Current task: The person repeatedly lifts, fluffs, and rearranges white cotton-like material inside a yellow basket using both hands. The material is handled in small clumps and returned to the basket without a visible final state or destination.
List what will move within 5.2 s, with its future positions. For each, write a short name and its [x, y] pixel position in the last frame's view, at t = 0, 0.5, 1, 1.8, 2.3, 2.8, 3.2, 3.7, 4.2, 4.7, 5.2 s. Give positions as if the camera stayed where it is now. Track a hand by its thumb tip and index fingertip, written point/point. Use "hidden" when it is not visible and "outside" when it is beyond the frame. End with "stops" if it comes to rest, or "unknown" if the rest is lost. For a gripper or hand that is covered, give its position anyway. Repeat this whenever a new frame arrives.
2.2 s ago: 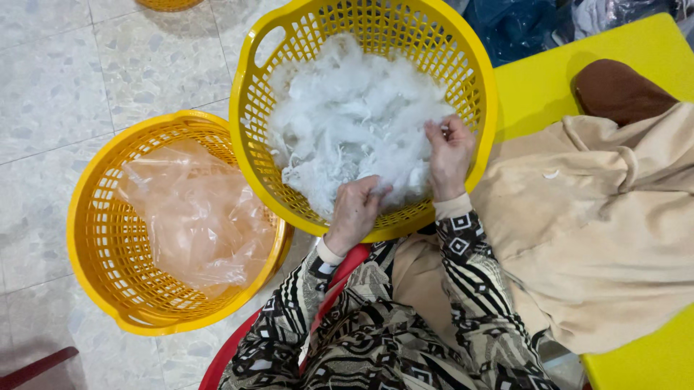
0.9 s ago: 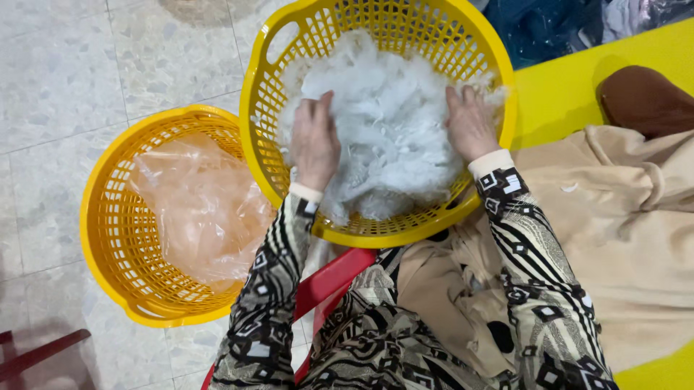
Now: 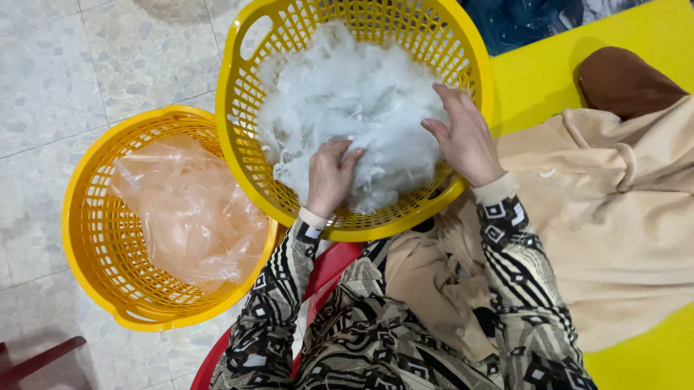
white cotton stuffing: [352, 114] [366, 116] [369, 116] [372, 123] [368, 110] [360, 115] [358, 123] [365, 117] [360, 128] [364, 123] [367, 121]
left hand: [358, 153]/[352, 146] [361, 151]/[352, 134] [348, 133]/[352, 133] [250, 63]/[258, 75] [342, 123]/[345, 126] [355, 164]/[351, 169] [313, 157]/[312, 155] [357, 165]/[355, 163] [309, 158]/[306, 154] [369, 155]/[367, 148] [317, 116]/[318, 90]
right hand: [428, 128]/[437, 91] [379, 153]/[392, 123] [366, 156]/[378, 137] [452, 178]/[447, 167] [381, 159]/[387, 139] [455, 105]/[452, 99] [440, 100]/[437, 65] [384, 124]/[385, 126] [440, 93]/[458, 75] [378, 129]/[394, 137] [443, 97]/[457, 50]

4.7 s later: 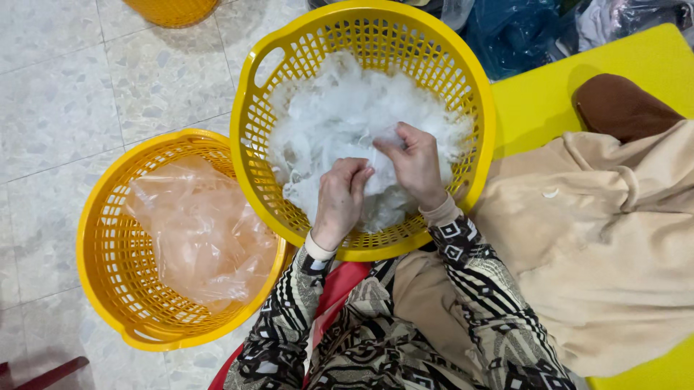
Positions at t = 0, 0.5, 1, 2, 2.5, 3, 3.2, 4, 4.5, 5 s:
white cotton stuffing: [363, 135] [366, 134] [370, 128] [369, 130] [370, 134] [372, 131] [370, 124] [370, 122] [363, 125] [365, 126]
left hand: [367, 166]/[366, 160] [319, 130]/[320, 105] [374, 176]/[358, 149] [377, 196]/[369, 199] [351, 216]/[351, 219] [342, 209]/[338, 211] [338, 178]/[331, 170] [290, 90]/[295, 87] [269, 83]/[283, 90] [356, 166]/[360, 157]
right hand: [377, 142]/[393, 149] [439, 112]/[451, 68] [386, 168]/[386, 136] [407, 147]/[405, 150] [455, 122]/[452, 123] [482, 106]/[482, 99] [427, 166]/[419, 141] [376, 189]/[381, 193] [349, 197]/[359, 164] [397, 143]/[396, 142]

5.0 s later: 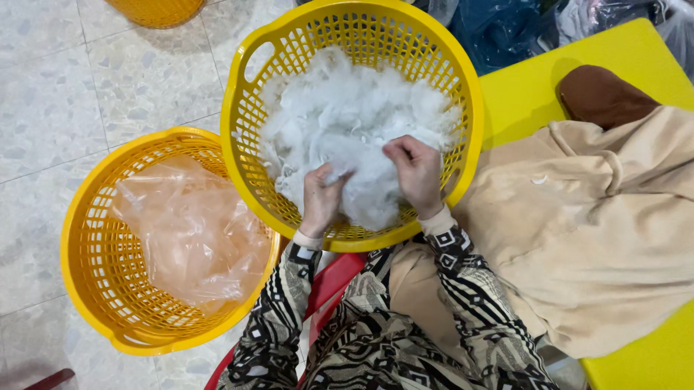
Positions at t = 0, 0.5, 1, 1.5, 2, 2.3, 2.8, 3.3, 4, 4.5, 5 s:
white cotton stuffing: [356, 132] [351, 147] [357, 134] [353, 133] [354, 143] [363, 150] [362, 135] [366, 139] [363, 132] [376, 128] [374, 128]
left hand: [348, 172]/[351, 163] [306, 194]/[302, 180] [353, 173]/[348, 163] [356, 185]/[360, 181] [269, 168]/[273, 165] [340, 95]/[342, 70] [394, 166]/[392, 146] [359, 209]/[367, 200] [347, 175]/[353, 169] [353, 100]/[350, 78] [417, 190]/[405, 152]
right hand: [388, 148]/[387, 147] [426, 105]/[429, 77] [364, 182]/[375, 150] [382, 189]/[395, 151] [427, 172]/[426, 160] [426, 164]/[429, 143] [414, 163]/[429, 136] [565, 107]/[555, 123] [378, 188]/[376, 175] [426, 177]/[420, 164] [422, 179]/[421, 172]

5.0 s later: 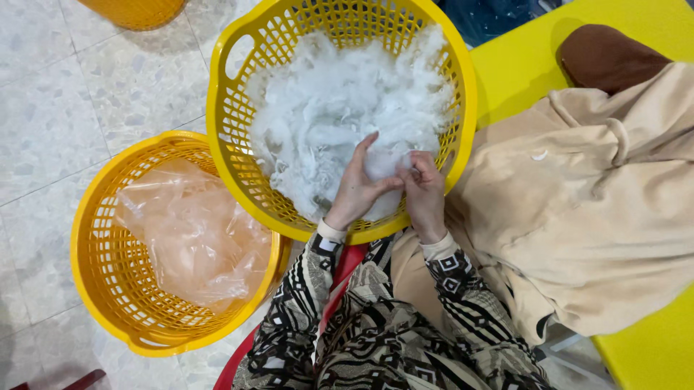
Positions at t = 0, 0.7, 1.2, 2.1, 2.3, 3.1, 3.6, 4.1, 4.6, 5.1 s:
white cotton stuffing: [345, 119] [338, 135] [326, 135] [309, 124] [313, 128] [299, 125] [294, 146] [317, 121] stops
left hand: [395, 179]/[379, 141] [342, 230]/[347, 213] [317, 186]/[328, 180] [363, 154]/[364, 137] [373, 187]/[374, 182] [310, 176]/[313, 166] [211, 142]/[194, 113] [317, 194]/[322, 180] [312, 164]/[315, 163] [328, 166]/[314, 157]
right hand: [400, 166]/[398, 159] [537, 66]/[521, 79] [340, 200]/[337, 173] [391, 154]/[394, 146] [394, 147]/[391, 142] [331, 169]/[327, 153] [382, 111]/[380, 101] [363, 168]/[363, 155] [348, 200]/[360, 196] [342, 169]/[341, 160]

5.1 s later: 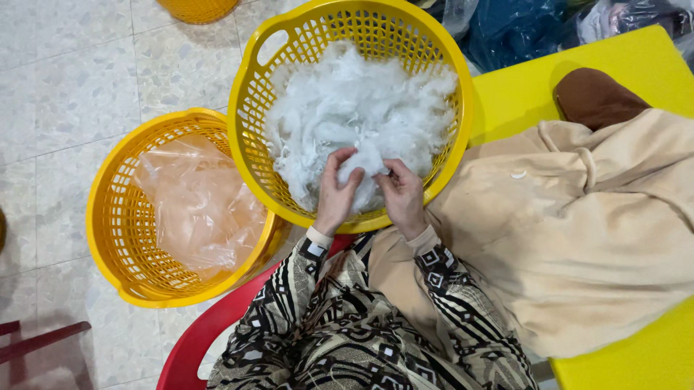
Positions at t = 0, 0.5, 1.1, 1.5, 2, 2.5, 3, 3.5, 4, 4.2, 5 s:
white cotton stuffing: [358, 121] [352, 129] [356, 127] [361, 129] [353, 128] [353, 128] [351, 126] [356, 134] [355, 136] [354, 141] [356, 133]
left hand: [363, 167]/[351, 156] [258, 118]/[264, 124] [323, 139]/[326, 141] [289, 63]/[283, 50] [351, 169]/[347, 141] [339, 192]/[340, 183] [352, 178]/[349, 165] [362, 200]/[358, 182] [364, 202]/[357, 200] [358, 225]/[350, 222] [341, 175]/[324, 159]
right hand: [375, 173]/[376, 164] [408, 180]/[406, 170] [364, 179]/[372, 181] [476, 164]/[481, 145] [405, 184]/[408, 161] [362, 196]/[365, 175] [365, 194]/[363, 187] [360, 187]/[357, 176] [385, 150]/[383, 149] [416, 127]/[413, 129] [366, 184]/[369, 172]

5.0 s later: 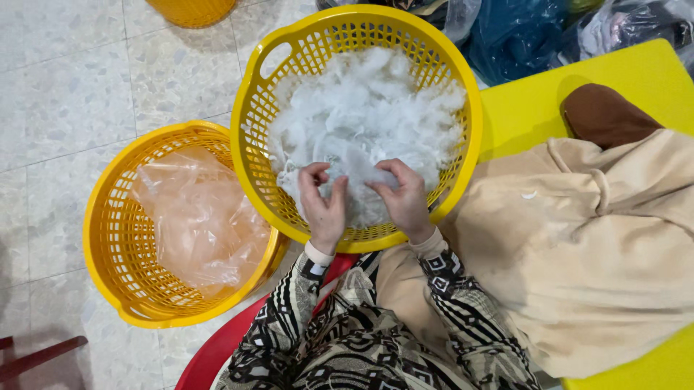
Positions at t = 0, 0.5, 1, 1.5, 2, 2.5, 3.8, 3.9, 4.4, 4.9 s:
left hand: [346, 175]/[329, 159] [273, 140]/[272, 144] [354, 162]/[353, 158] [360, 157]/[363, 164] [321, 112]/[307, 84] [409, 200]/[412, 199] [313, 112]/[294, 71] [318, 144]/[297, 102] [325, 178]/[318, 165] [327, 126]/[328, 127]
right hand: [371, 183]/[374, 171] [405, 198]/[415, 198] [415, 170]/[417, 158] [408, 182]/[407, 184] [433, 191]/[431, 187] [463, 169]/[459, 169] [441, 141]/[455, 102] [426, 163]/[441, 122] [349, 187]/[351, 173] [377, 186]/[379, 189]

